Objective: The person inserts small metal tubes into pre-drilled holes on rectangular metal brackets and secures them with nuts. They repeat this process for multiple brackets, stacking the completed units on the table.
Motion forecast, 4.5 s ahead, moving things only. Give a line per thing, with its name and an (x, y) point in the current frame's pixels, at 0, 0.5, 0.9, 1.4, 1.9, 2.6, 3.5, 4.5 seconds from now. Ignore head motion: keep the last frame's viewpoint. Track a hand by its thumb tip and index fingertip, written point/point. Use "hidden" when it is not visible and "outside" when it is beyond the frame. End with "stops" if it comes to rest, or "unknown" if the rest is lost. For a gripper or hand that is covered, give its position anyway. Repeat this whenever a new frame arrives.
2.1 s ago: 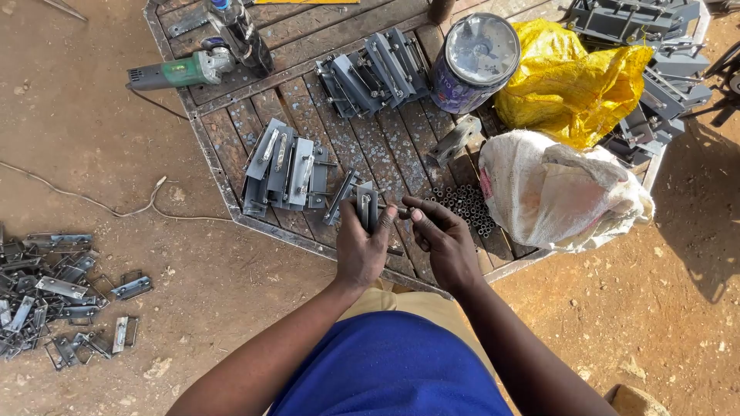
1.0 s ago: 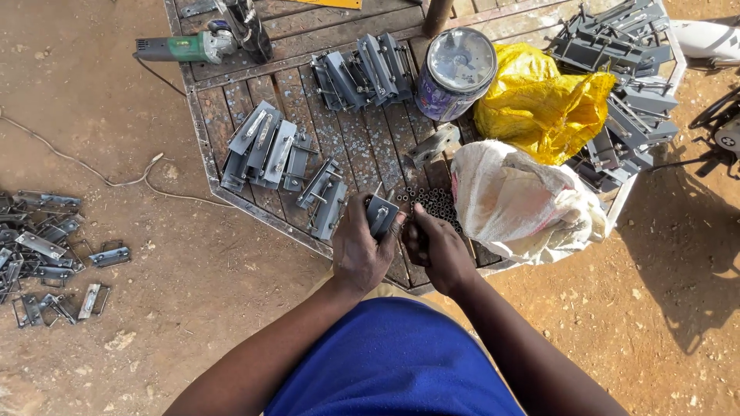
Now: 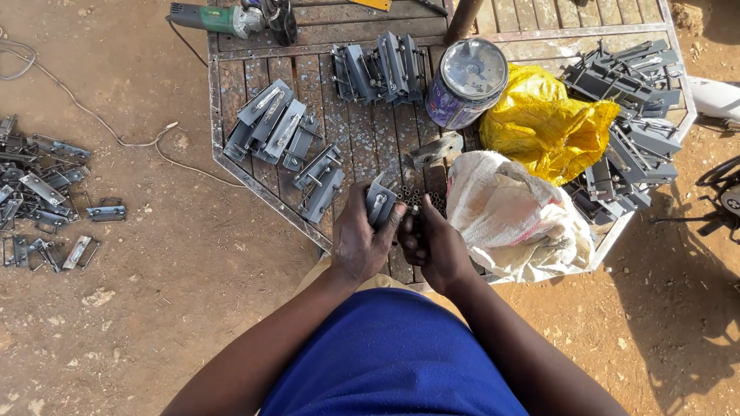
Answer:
gray metal bracket with bolts: (379, 202) (376, 213) (373, 223) (366, 227) (351, 231) (355, 223) (375, 216) (368, 209)
small steel nut: (415, 208) (411, 216) (407, 223) (403, 232) (375, 194) hidden (375, 196) (369, 188)
left hand: (403, 205)/(377, 189) (397, 214)/(370, 194) (395, 225)/(368, 200) (390, 229)/(367, 208) (389, 237)/(356, 217) (387, 243)/(349, 202) (391, 248)/(361, 188) (396, 239)/(361, 185)
right hand: (426, 196)/(406, 228) (407, 219)/(404, 219) (409, 220)/(392, 238) (407, 214)/(399, 243) (414, 236)/(404, 234) (399, 251)/(391, 233) (403, 229)/(414, 263) (402, 245)/(400, 236)

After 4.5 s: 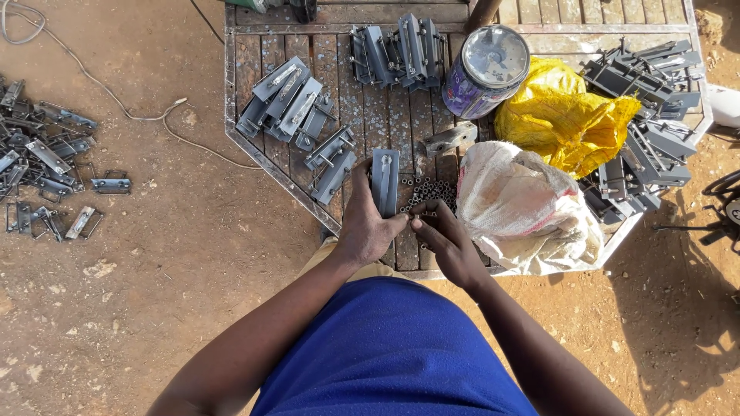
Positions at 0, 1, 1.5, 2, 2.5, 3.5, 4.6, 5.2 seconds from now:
gray metal bracket with bolts: (385, 183) (382, 186) (377, 190) (381, 227) (387, 218) (399, 208) (409, 209) (413, 206)
small steel nut: (387, 161) (384, 163) (389, 184) (393, 204) hidden hidden hidden hidden
small steel nut: hidden hidden hidden (396, 256) (406, 221) hidden hidden hidden
left hand: (411, 214)/(379, 158) (407, 215)/(375, 167) (395, 226)/(376, 178) (378, 181)/(386, 188) (392, 185)/(383, 174) (412, 189)/(407, 173) (417, 186)/(427, 190) (417, 183)/(427, 183)
right hand: (415, 222)/(413, 213) (411, 211)/(414, 244) (427, 211)/(418, 236) (432, 219)/(425, 224) (431, 207)/(418, 190) (430, 191)/(418, 204) (431, 191)/(427, 209) (440, 174)/(434, 217)

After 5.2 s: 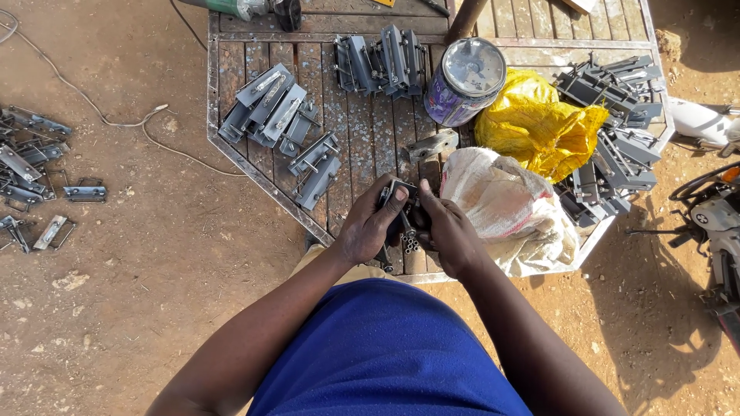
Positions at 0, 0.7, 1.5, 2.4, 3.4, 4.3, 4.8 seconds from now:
gray metal bracket with bolts: (395, 210) (376, 219) (371, 198) (370, 199) (374, 196) (378, 195) (382, 195)
small steel nut: hidden (369, 184) (366, 168) (379, 167) (385, 163) (387, 160) (397, 164)
small steel nut: hidden (377, 235) (372, 227) (382, 225) (388, 222) (386, 218) (393, 222)
left hand: (399, 187)/(409, 188) (361, 168)/(394, 195) (357, 163)/(368, 162) (359, 164)/(366, 154) (364, 158)/(371, 152) (368, 155)/(377, 153) (377, 156)/(382, 156)
right hand: (420, 177)/(416, 220) (414, 235)/(404, 217) (404, 234)/(400, 240) (394, 245)/(384, 236) (403, 226)/(392, 248) (396, 246)/(398, 230) (402, 222)/(399, 254)

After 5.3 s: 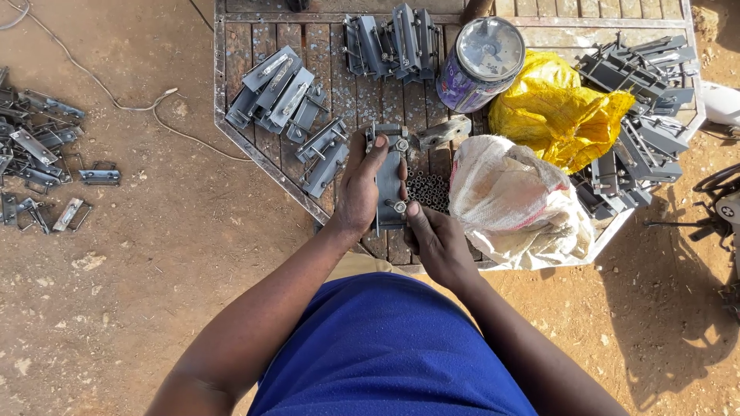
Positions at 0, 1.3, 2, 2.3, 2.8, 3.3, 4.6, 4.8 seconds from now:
gray metal bracket with bolts: (390, 178) (386, 175) (385, 168) (376, 156) (339, 88) (358, 2) (368, 30) (368, 30)
gray metal bracket with bolts: (320, 140) (320, 140) (320, 140) (320, 140) (320, 140) (320, 140) (329, 137) (334, 118)
small steel nut: (401, 144) (392, 135) (386, 129) (380, 115) hidden hidden hidden hidden
small steel nut: (400, 206) (395, 196) (388, 190) (381, 176) hidden hidden hidden hidden
left hand: (381, 138)/(389, 129) (375, 133)/(383, 132) (372, 126)/(369, 119) (362, 111)/(373, 105) (329, 38)/(333, 46) (367, 4)/outside (333, 126)/(325, 117) (328, 109)/(326, 102)
right hand: (411, 206)/(404, 244) (413, 208)/(411, 219) (400, 206)/(402, 200) (400, 166)/(391, 187) (344, 70)/(353, 59) (357, 21)/outside (380, 183)/(382, 183) (408, 209)/(418, 211)

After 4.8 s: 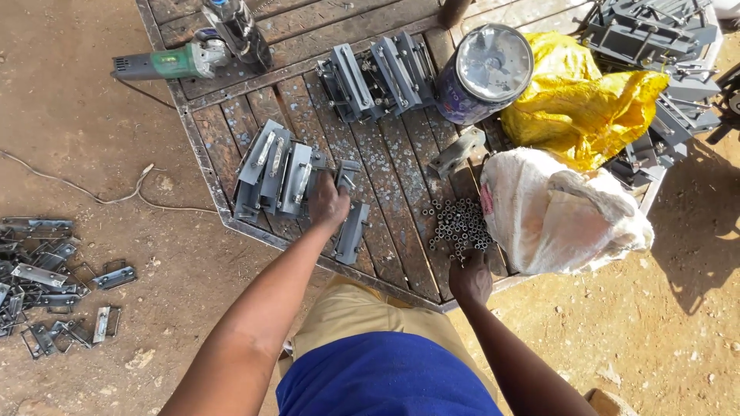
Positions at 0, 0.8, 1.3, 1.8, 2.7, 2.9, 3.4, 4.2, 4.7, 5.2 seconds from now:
gray metal bracket with bolts: (345, 185) (393, 270) (400, 281) (407, 280) (417, 281) (418, 275) (424, 278) (466, 293) (466, 291) (444, 277)
small steel nut: hidden hidden hidden hidden hidden (470, 277) (473, 298) (509, 314) hidden hidden
left hand: (343, 190)/(336, 180) (404, 272)/(391, 260) (417, 285)/(394, 265) (422, 283)/(392, 263) (436, 291)/(427, 279) (445, 286)/(432, 275) (458, 296)/(431, 283) (500, 324)/(477, 300) (504, 320)/(478, 296) (484, 310)/(457, 292)
right hand: (454, 260)/(464, 258) (461, 266)/(468, 262) (486, 258)/(488, 258) (489, 261)/(480, 260) (479, 275)/(469, 267) (479, 280)/(466, 276) (476, 306)/(472, 290) (498, 297)/(522, 331) (512, 304)/(511, 305) (503, 316)/(506, 305)

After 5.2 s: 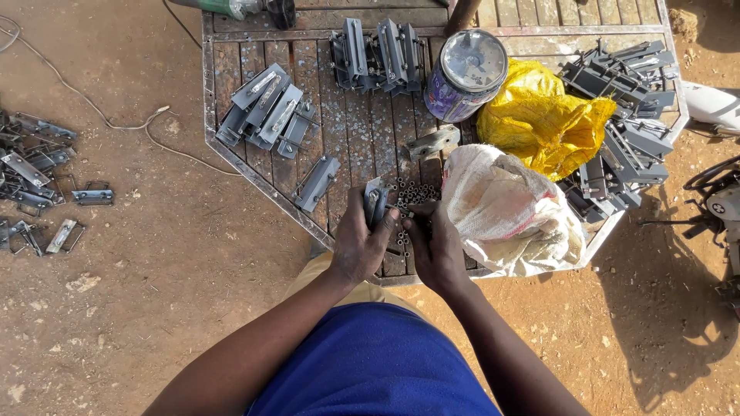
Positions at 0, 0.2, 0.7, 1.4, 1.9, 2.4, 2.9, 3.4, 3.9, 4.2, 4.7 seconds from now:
gray metal bracket with bolts: (376, 202) (369, 198) (320, 184) (298, 192) (304, 186) (315, 180) (318, 170) (317, 170) (314, 159) (303, 185) (308, 181)
left hand: (394, 211)/(377, 196) (386, 205)/(371, 193) (334, 188)/(320, 165) (308, 199)/(301, 173) (315, 191)/(307, 168) (325, 187)/(318, 159) (328, 180)/(320, 152) (326, 177)/(321, 147) (327, 166)/(319, 148) (330, 185)/(311, 172) (325, 197)/(309, 163)
right hand: (409, 221)/(414, 211) (401, 213)/(405, 212) (350, 206)/(356, 198) (340, 196)/(323, 233) (341, 189)/(328, 210) (356, 185)/(340, 210) (349, 179)/(346, 201) (352, 173)/(358, 211) (361, 183)/(353, 190) (361, 204)/(358, 194) (350, 195)/(347, 188)

